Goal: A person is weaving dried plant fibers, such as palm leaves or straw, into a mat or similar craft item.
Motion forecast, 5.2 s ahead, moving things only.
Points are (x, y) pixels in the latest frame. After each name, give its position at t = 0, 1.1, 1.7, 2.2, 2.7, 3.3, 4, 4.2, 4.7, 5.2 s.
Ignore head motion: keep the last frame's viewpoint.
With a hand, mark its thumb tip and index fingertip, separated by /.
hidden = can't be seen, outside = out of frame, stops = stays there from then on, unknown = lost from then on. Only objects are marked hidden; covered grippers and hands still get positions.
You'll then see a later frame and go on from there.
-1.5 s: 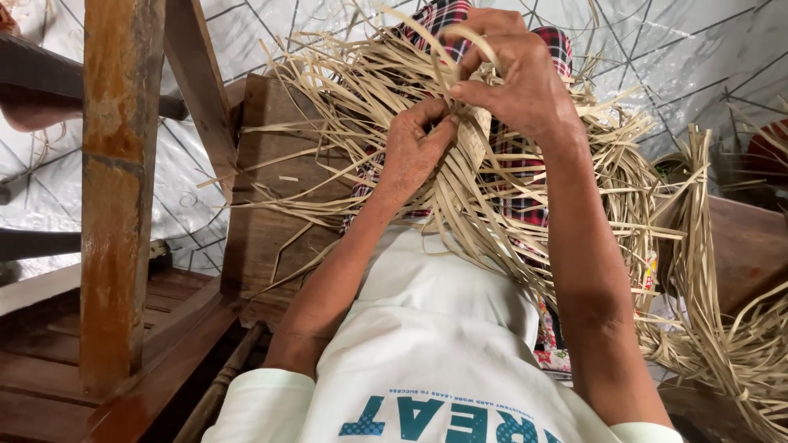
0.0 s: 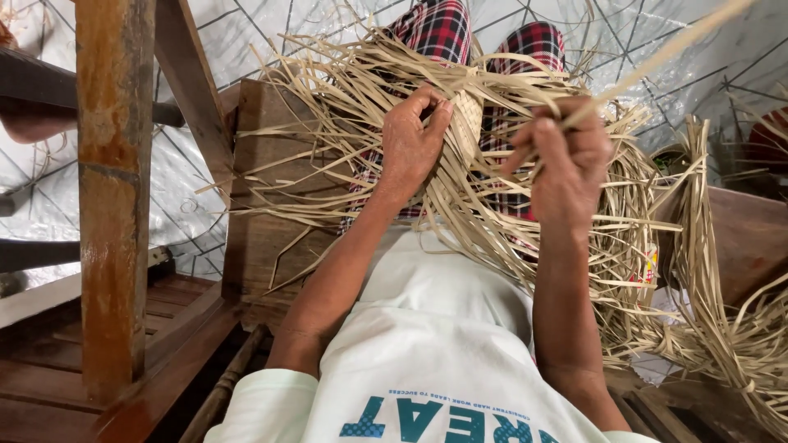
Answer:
left hand: (440, 99)/(444, 115) (451, 114)/(453, 117) (442, 111)/(443, 93) (450, 113)/(455, 104) (452, 98)/(453, 116) (456, 102)/(460, 94) (423, 94)/(418, 108) (422, 90)/(420, 106) (446, 103)/(431, 89) (419, 105)/(405, 70)
right hand: (542, 123)/(539, 118) (438, 75)/(439, 77) (448, 58)/(450, 57) (449, 72)/(449, 58) (495, 126)/(496, 125) (656, 134)/(671, 183) (445, 213)/(474, 162) (443, 226)/(469, 155) (448, 224)/(456, 157) (451, 222)/(455, 164)

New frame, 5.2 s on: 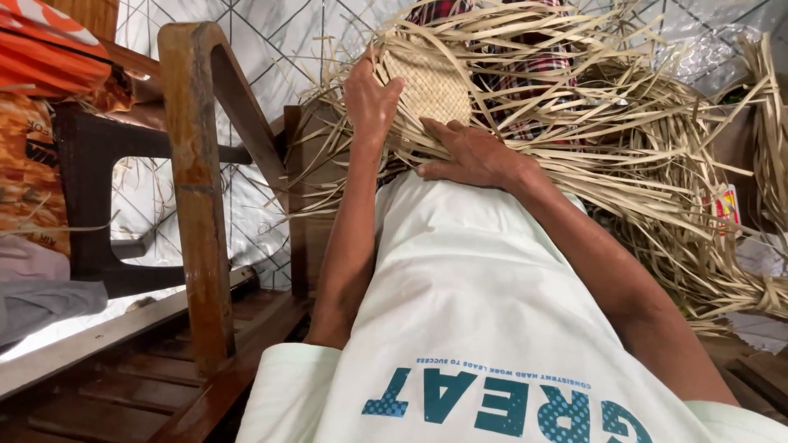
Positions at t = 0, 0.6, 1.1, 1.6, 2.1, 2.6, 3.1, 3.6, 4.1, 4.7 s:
partly woven palm-leaf mat: (430, 91) (430, 85) (423, 81) (421, 83) (424, 81) (423, 80) (419, 81) stops
left hand: (396, 84)/(377, 57) (401, 71)/(387, 65) (382, 62)/(387, 69) (377, 59)/(379, 85) (382, 54)/(389, 77) (379, 43)/(368, 55) (350, 5)/(353, 10) (304, 34)/(318, 38) (373, 79)/(372, 83) (371, 77)/(359, 88)
right hand: (424, 168)/(425, 120) (425, 130)/(420, 96) (436, 130)/(433, 95) (435, 131)/(434, 90) (400, 159)/(417, 88) (407, 162)/(420, 92) stops

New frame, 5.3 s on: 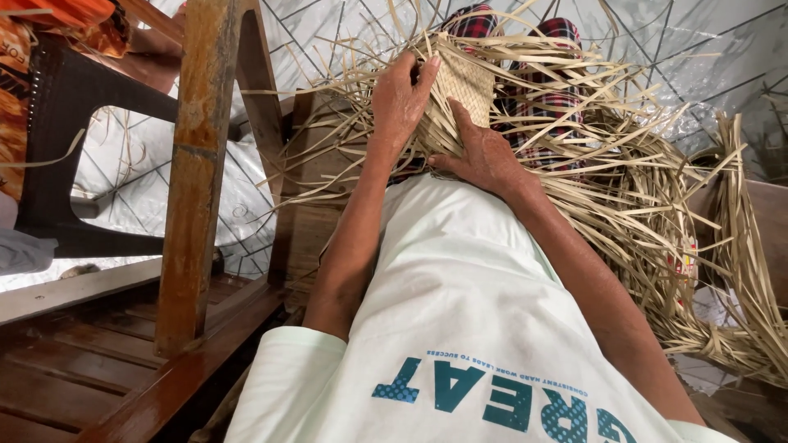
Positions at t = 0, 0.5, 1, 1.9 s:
left hand: (433, 62)/(417, 86) (426, 68)/(415, 91) (425, 68)/(418, 92) (441, 70)/(443, 70)

